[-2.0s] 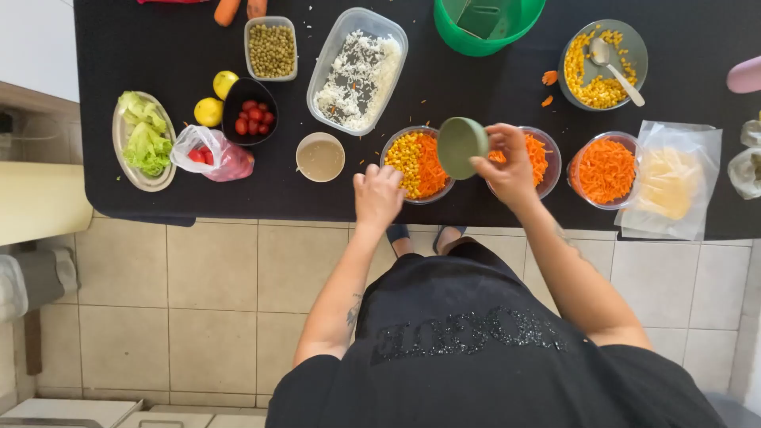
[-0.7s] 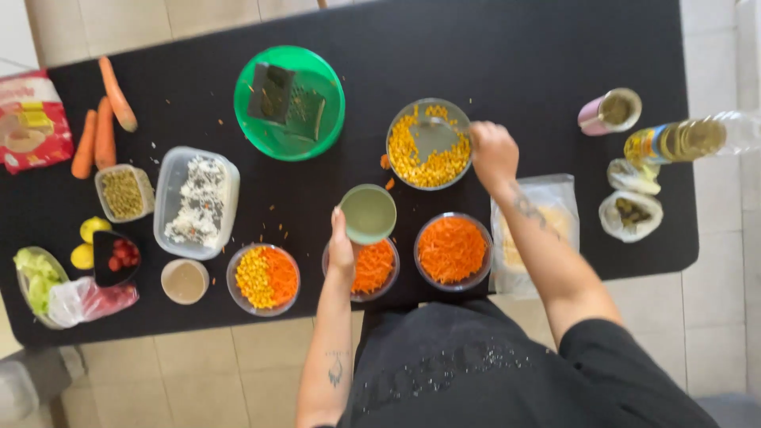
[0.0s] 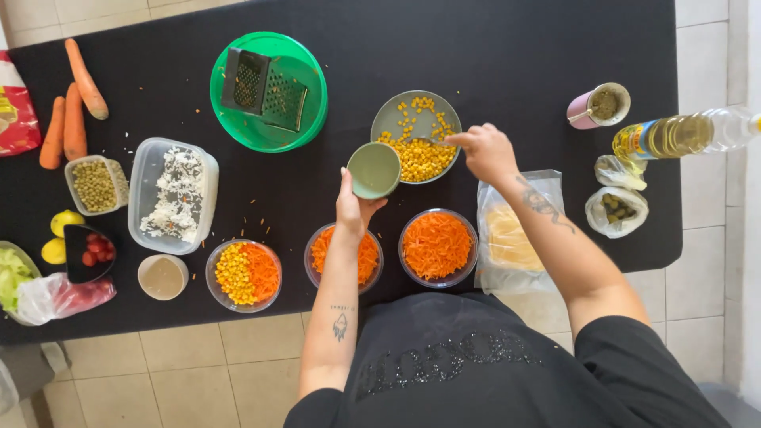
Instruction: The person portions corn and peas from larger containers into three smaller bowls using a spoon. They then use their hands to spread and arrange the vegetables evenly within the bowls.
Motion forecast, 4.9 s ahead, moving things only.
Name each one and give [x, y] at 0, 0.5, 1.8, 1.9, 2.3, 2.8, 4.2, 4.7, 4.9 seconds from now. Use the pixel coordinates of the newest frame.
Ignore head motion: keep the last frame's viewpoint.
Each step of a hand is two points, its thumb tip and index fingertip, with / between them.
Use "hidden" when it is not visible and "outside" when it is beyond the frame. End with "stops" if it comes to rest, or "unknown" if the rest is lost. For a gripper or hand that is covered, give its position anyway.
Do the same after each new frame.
small olive-green bowl: [373, 170] [369, 169] [344, 184] [344, 184] [347, 184] [380, 159] [364, 141] [380, 145] [384, 143]
metal spoon: [435, 143] [432, 162] [441, 153] [441, 152] [441, 152] [420, 150] [425, 164] [429, 139] [417, 139]
left hand: [341, 169]/[362, 168] [337, 171]/[350, 168] [416, 153]/[412, 149] [393, 145]/[392, 141] [343, 190]/[328, 175] [369, 173]/[356, 143] [359, 159]/[340, 141] [370, 160]/[354, 141] [372, 158]/[357, 139]
right hand: [466, 143]/[449, 142] [449, 162]/[438, 156] [459, 160]/[449, 149] [461, 159]/[452, 149] [459, 159]/[452, 149] [450, 155]/[439, 144] [440, 169]/[434, 160] [457, 150]/[444, 136] [458, 146]/[428, 142]

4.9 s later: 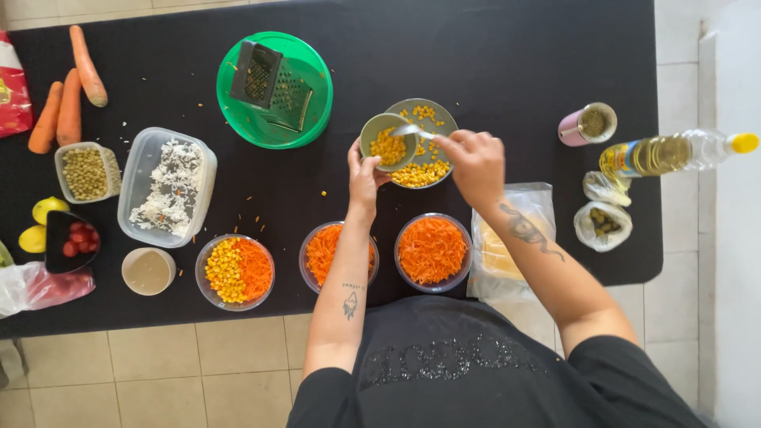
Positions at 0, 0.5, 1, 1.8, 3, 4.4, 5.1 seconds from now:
small olive-green bowl: [389, 141] [343, 150] [377, 143] [379, 147] [337, 210] [287, 289] [295, 306]
metal spoon: [424, 134] [415, 148] [441, 156] [450, 143] [434, 143] stops
left hand: [376, 156]/[361, 137] [335, 167]/[317, 151] [368, 159]/[355, 144] [368, 161]/[355, 146] [308, 204]/[313, 191] [257, 328]/[263, 318] [256, 339]/[262, 327]
right hand: [461, 147]/[433, 140] [447, 147]/[434, 151] [459, 156]/[451, 156] [471, 150]/[462, 141] [387, 193]/[376, 172] [303, 278]/[313, 251] [311, 303]/[310, 273]

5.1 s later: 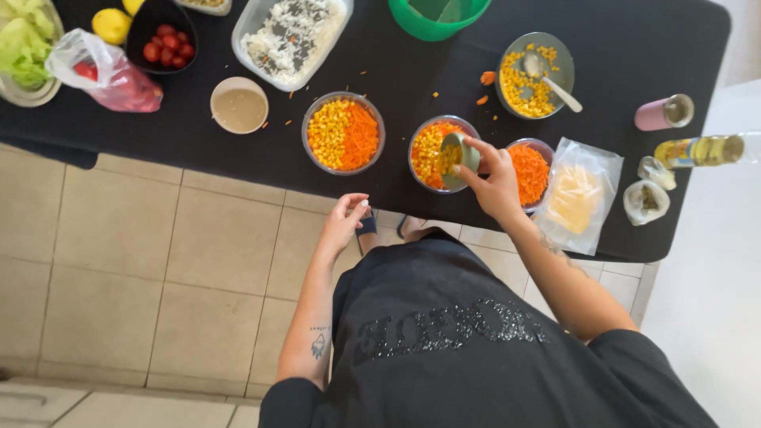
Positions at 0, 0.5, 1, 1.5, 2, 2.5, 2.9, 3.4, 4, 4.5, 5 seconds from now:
small olive-green bowl: [459, 160] [455, 162] [456, 142] [462, 154] [467, 153] [507, 145] [521, 153] [530, 155] [526, 159] stops
left hand: [367, 202]/[366, 197] [366, 204]/[366, 198] [365, 204]/[365, 198] [408, 180]/[407, 169] [444, 164]/[449, 159] [432, 176]/[438, 166] [440, 148]/[443, 142] [429, 159]/[431, 149] [437, 152]/[445, 138] [443, 185]/[443, 166] [443, 166]/[436, 138]
right hand: [457, 169]/[470, 139] [450, 175]/[459, 144] [445, 158]/[460, 126] [460, 173]/[473, 141] [463, 172]/[475, 142] [508, 163]/[532, 134] [524, 172]/[549, 145] [532, 174]/[558, 148] [531, 176]/[556, 151] stops

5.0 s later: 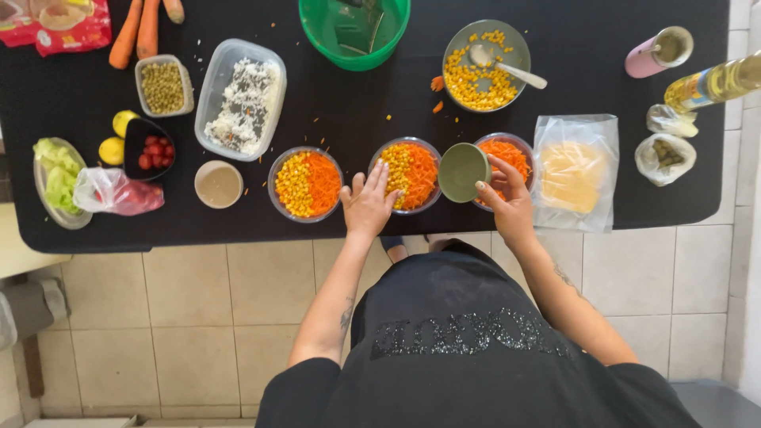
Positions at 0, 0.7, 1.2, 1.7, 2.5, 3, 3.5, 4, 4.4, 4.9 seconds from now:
small olive-green bowl: [464, 172] [441, 146] [441, 132] [441, 144] [437, 138] [440, 141] [438, 143] [442, 141] [442, 141] [448, 111]
metal spoon: [507, 68] [503, 69] [502, 85] [497, 96] [489, 72] [486, 47] [510, 54] [512, 85] [506, 45] [499, 84]
left hand: [399, 192]/[386, 167] [414, 135]/[418, 127] [414, 122]/[419, 115] [413, 135]/[419, 127] [409, 130]/[414, 122] [412, 131]/[419, 122] [411, 131]/[417, 124] [413, 128]/[421, 121] [415, 128]/[421, 123] [423, 109]/[423, 103]
right hand: [480, 183]/[493, 157] [519, 90]/[535, 73] [532, 96]/[522, 85] [523, 106]/[512, 95] [516, 84]/[503, 75] [515, 61]/[504, 46] [546, 50]/[529, 50] [551, 69]/[537, 74] [546, 38]/[529, 38] [528, 79]/[517, 79]

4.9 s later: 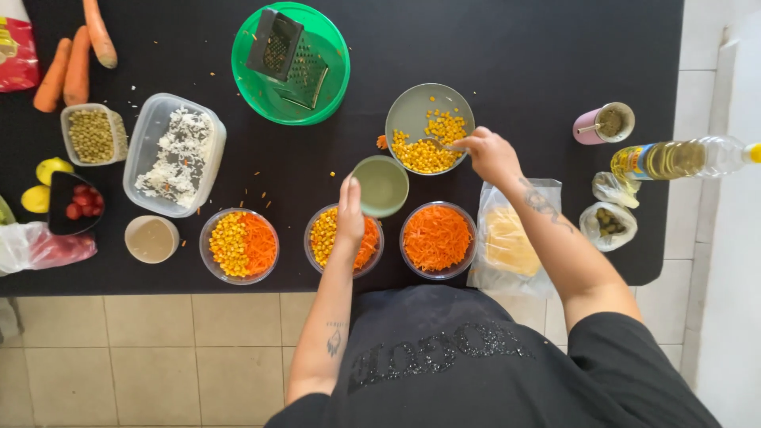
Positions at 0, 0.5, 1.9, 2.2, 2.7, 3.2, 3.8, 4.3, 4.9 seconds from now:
small olive-green bowl: [379, 185] [386, 152] [401, 155] [400, 155] [386, 141] [386, 141] [382, 144] [394, 147] [423, 144]
metal spoon: [445, 145] [448, 149] [464, 137] [447, 148] [460, 131] [443, 119] [465, 110] [441, 161] [446, 169]
left hand: [351, 185]/[356, 174] [366, 152]/[359, 145] [376, 157]/[376, 150] [373, 156]/[375, 150] [359, 140]/[359, 133] [358, 141]/[358, 134] [353, 145]/[355, 138] [365, 149]/[367, 143] [397, 139]/[396, 132]
right hand: [469, 149]/[458, 147] [469, 155]/[459, 149] [478, 137]/[472, 137] [457, 152]/[450, 148] [476, 135]/[470, 127] [467, 127]/[453, 120] [491, 123]/[478, 117] [451, 166]/[447, 163] [446, 170]/[445, 164]

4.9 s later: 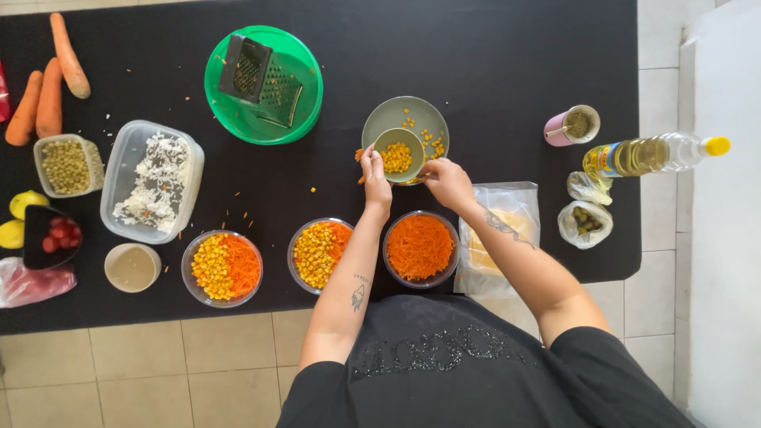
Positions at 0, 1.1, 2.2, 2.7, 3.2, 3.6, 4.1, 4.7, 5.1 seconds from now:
small olive-green bowl: [397, 155] [390, 144] [383, 154] [353, 158] [295, 174] [318, 169] [324, 171] [375, 165] [364, 178]
metal spoon: [422, 177] [409, 141] [457, 163] [457, 163] [410, 144] [413, 137] [418, 165] [399, 159] [417, 158]
left hand: [372, 152]/[371, 145] [363, 141]/[363, 135] [356, 150]/[359, 140] [325, 160]/[327, 151] [267, 182]/[267, 174] [290, 176]/[291, 166] [296, 175]/[298, 167] [347, 162]/[349, 155] [337, 178]/[337, 169]
right hand: [422, 178]/[420, 173] [434, 151]/[422, 147] [402, 160]/[404, 155] [386, 165]/[388, 161] [421, 148]/[427, 138] [440, 147]/[435, 144] [436, 165]/[425, 162] [437, 172]/[418, 162] [439, 163]/[431, 159]

